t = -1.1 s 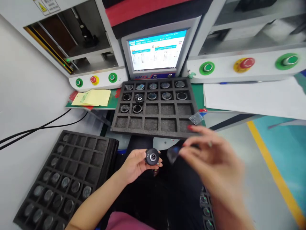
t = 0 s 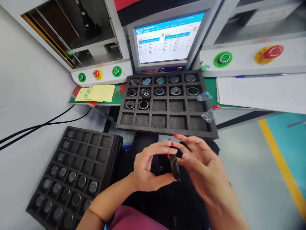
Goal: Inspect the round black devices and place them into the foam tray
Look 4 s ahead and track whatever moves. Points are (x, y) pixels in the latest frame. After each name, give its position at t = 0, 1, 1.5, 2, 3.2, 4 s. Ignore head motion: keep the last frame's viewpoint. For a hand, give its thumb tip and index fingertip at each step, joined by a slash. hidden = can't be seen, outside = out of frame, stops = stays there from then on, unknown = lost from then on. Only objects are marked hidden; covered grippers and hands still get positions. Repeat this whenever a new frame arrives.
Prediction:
round black smartwatch body: (175, 167) (181, 176) (186, 176) (185, 173) (175, 167) (184, 176)
small red sticker: (173, 144) (184, 168) (192, 184) hidden (182, 166) hidden
small red sticker: (175, 135) (189, 148) (197, 157) hidden (190, 152) (178, 155)
left hand: (177, 178)/(168, 149) (182, 208)/(185, 162) (187, 196)/(190, 160) (187, 196)/(189, 161) (185, 170)/(185, 173) (191, 184)/(195, 174)

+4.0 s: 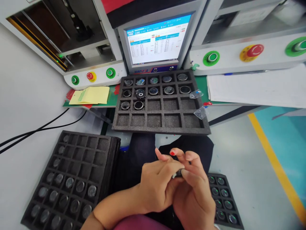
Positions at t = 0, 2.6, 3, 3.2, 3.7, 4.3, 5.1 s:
round black smartwatch body: (179, 173) (185, 186) (202, 178) (191, 132) (166, 93) stops
round black smartwatch body: (140, 93) (140, 93) (140, 93) (140, 93) (140, 93) (145, 97) (190, 162)
small red sticker: (172, 153) (191, 166) (205, 161) (253, 146) (237, 156) (217, 157) (204, 154)
left hand: (185, 181)/(189, 171) (174, 168)/(186, 184) (184, 160)/(194, 176) (187, 123)/(186, 131) (153, 88)/(149, 86) (149, 102)/(146, 99) (204, 189)/(204, 153)
right hand: (185, 166)/(188, 162) (177, 195)/(227, 175) (190, 188)/(238, 168) (233, 161)/(277, 158) (235, 156)/(256, 162) (223, 158)/(233, 157) (197, 161)/(199, 151)

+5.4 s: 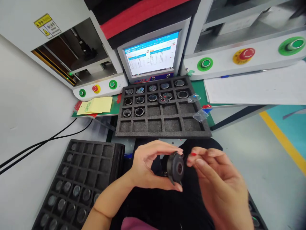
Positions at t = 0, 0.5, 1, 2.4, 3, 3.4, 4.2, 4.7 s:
round black smartwatch body: (176, 168) (188, 190) (190, 187) (184, 173) (177, 166) (175, 160) (177, 171) (176, 175)
small red sticker: (194, 154) (197, 163) (199, 167) (190, 183) (183, 176) (178, 158) hidden hidden
left hand: (189, 208)/(182, 154) outside/(196, 175) outside/(199, 173) (195, 201)/(190, 163) (190, 198)/(187, 159) (173, 165)/(190, 164) (179, 165)/(180, 176) (174, 166)/(180, 177)
right hand: (194, 158)/(204, 156) (196, 166)/(224, 166) (200, 166)/(220, 163) (188, 177)/(200, 174) (183, 169)/(188, 163) (180, 174)/(206, 162) unknown

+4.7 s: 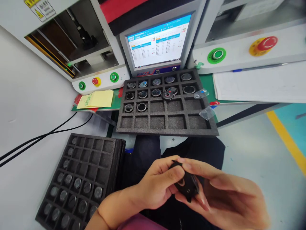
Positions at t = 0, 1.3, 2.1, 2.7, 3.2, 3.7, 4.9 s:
round black smartwatch body: (185, 180) (180, 198) (180, 188) (180, 185) (178, 183) (179, 181) (188, 177)
left hand: (180, 168)/(186, 179) (173, 176)/(190, 199) (170, 162)/(196, 195) (174, 163)/(193, 185) (172, 163)/(192, 187) (170, 160)/(192, 185) (184, 181)/(197, 172)
right hand: (184, 201)/(199, 187) (190, 220)/(221, 200) (190, 205)/(222, 177) (188, 202)/(209, 174) (186, 199)/(212, 168) (189, 195)/(213, 166) unknown

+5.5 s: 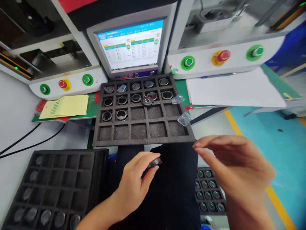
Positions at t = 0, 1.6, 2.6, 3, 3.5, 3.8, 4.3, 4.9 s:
round black smartwatch body: (154, 164) (134, 155) (140, 157) (141, 157) (138, 156) (129, 156) (130, 170) (147, 207)
left hand: (155, 167)/(163, 159) (137, 153)/(139, 155) (143, 156)/(142, 158) (144, 157)/(143, 157) (140, 156)/(140, 156) (129, 152)/(132, 154) (123, 175)/(136, 158) outside/(149, 185)

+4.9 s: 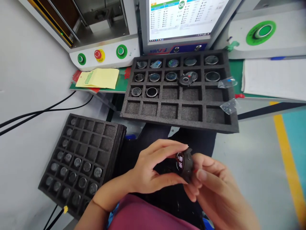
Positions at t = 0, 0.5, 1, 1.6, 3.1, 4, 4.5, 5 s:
round black smartwatch body: (185, 80) (185, 80) (185, 80) (185, 80) (185, 80) (185, 80) (179, 75) (190, 38)
round black smartwatch body: (185, 164) (185, 165) (175, 152) (177, 170) (99, 137) (164, 49) outside (304, 46)
left hand: (188, 187)/(190, 147) (187, 187)/(194, 147) (168, 154)/(184, 144) (178, 161)/(180, 168) (94, 116)/(116, 131) (152, 27)/(180, 61) (182, 79)/(187, 72) (193, 31)/(203, 21)
right hand: (193, 170)/(195, 176) (191, 170)/(196, 180) (195, 165)/(207, 164) (175, 183)/(197, 170) (85, 157)/(111, 130) unknown

